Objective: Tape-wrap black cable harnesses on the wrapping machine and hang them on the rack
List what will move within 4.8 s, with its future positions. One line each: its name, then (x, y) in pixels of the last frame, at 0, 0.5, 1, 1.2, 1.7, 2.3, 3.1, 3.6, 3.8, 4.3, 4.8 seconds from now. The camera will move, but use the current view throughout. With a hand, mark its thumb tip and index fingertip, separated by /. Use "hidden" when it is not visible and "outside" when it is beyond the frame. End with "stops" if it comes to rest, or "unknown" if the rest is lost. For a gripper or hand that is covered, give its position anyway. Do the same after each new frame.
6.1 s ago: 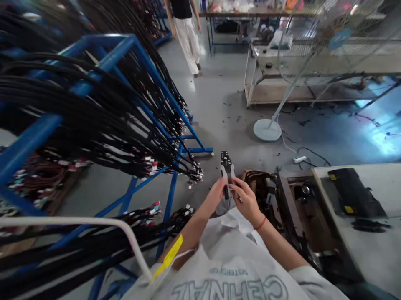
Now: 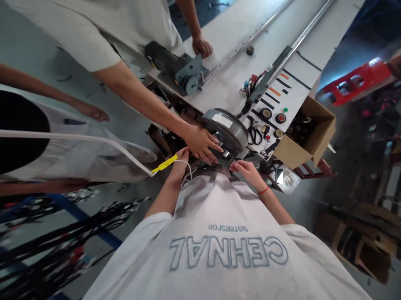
black tape roll: (266, 113) (266, 113) (261, 114) (267, 110) (220, 164) (222, 162) (222, 161) hidden hidden hidden hidden
right hand: (235, 164)/(231, 168) (274, 136)/(271, 138) (263, 120)/(261, 118) (264, 118)/(264, 117) (226, 169)/(231, 161) (229, 158)/(232, 166) (228, 154)/(230, 164) (214, 179)/(207, 181) (224, 176)/(219, 178) (222, 163)/(214, 157) (220, 162)/(213, 150)

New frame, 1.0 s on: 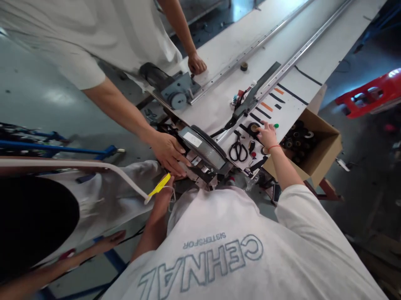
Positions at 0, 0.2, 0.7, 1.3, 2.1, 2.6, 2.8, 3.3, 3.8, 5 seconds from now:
black tape roll: (254, 128) (255, 126) (195, 182) (206, 177) (205, 175) hidden hidden hidden hidden (212, 171)
right hand: (257, 134)/(255, 131) (253, 133)/(255, 132) (199, 188)/(208, 179) (211, 174)/(216, 181) (212, 170)/(214, 179) (188, 196)/(182, 198) (203, 193)/(199, 194) (205, 178)/(199, 171) (206, 175)/(201, 162) (221, 183)/(221, 183)

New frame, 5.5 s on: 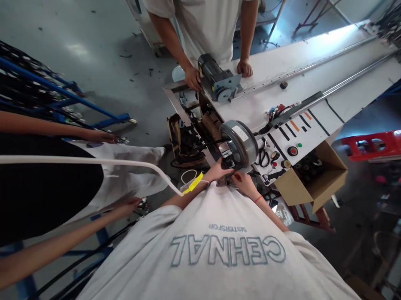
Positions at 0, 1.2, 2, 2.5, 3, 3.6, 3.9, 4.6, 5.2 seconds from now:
left hand: (232, 171)/(227, 160) (233, 177)/(226, 162) (220, 162)/(220, 157) (228, 171)/(229, 169) (230, 166)/(223, 160) (229, 169)/(222, 158) (229, 171)/(223, 161) (226, 177)/(224, 173) (218, 171)/(221, 167)
right hand: (233, 177)/(232, 176) (248, 157)/(243, 156) (252, 123)/(250, 111) (256, 139)/(254, 127) unknown

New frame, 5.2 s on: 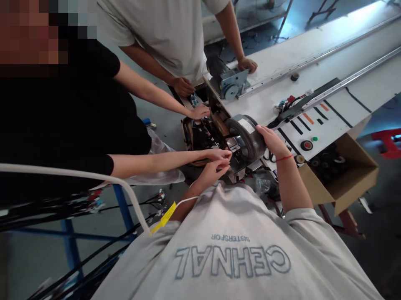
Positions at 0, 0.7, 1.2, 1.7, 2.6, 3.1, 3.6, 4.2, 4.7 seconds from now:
black tape roll: (237, 162) (236, 158) (233, 155) (233, 158) (233, 154) (233, 151) (230, 153) (232, 156) hidden
left hand: (228, 167)/(230, 164) (238, 161)/(239, 155) (236, 156)/(240, 158) (238, 159)/(241, 157) (240, 165)/(242, 163) (236, 153)/(236, 153) (231, 143)/(232, 141) (233, 147)/(233, 158) unknown
right hand: (256, 126)/(253, 134) (256, 136)/(252, 134) (256, 137)/(251, 133) (256, 137)/(252, 133) (256, 138)/(253, 131) (251, 160)/(248, 153) (232, 166)/(231, 153) (236, 170)/(232, 161) (238, 174)/(232, 168)

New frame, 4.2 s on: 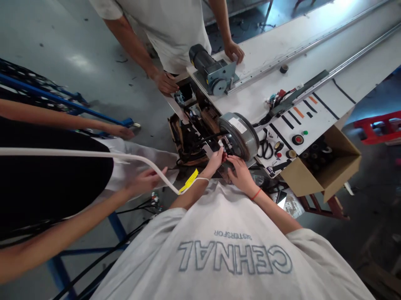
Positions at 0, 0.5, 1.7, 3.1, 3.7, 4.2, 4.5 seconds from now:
right hand: (229, 168)/(225, 159) (231, 172)/(226, 167) (231, 176)/(226, 170) (227, 169)/(225, 154) (227, 168)/(224, 165) (221, 151)/(223, 152) (223, 158)/(223, 161)

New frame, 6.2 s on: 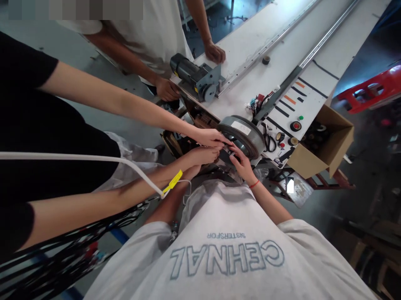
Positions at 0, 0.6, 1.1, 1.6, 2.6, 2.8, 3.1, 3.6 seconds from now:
black tape roll: (226, 156) (230, 159) (233, 162) (232, 161) (229, 159) stops
black cable harness: (257, 115) (257, 115) (257, 115) (257, 115) (255, 119) (254, 118) (250, 120) (249, 120)
left hand: (224, 146)/(227, 148) (241, 163)/(238, 163) unknown
right hand: (231, 156)/(230, 153) (245, 164)/(242, 166) (246, 164)/(242, 165) (236, 164)/(232, 164) (232, 153)/(230, 153) (234, 153)/(233, 153) (236, 154)/(234, 153) (238, 154)/(237, 153)

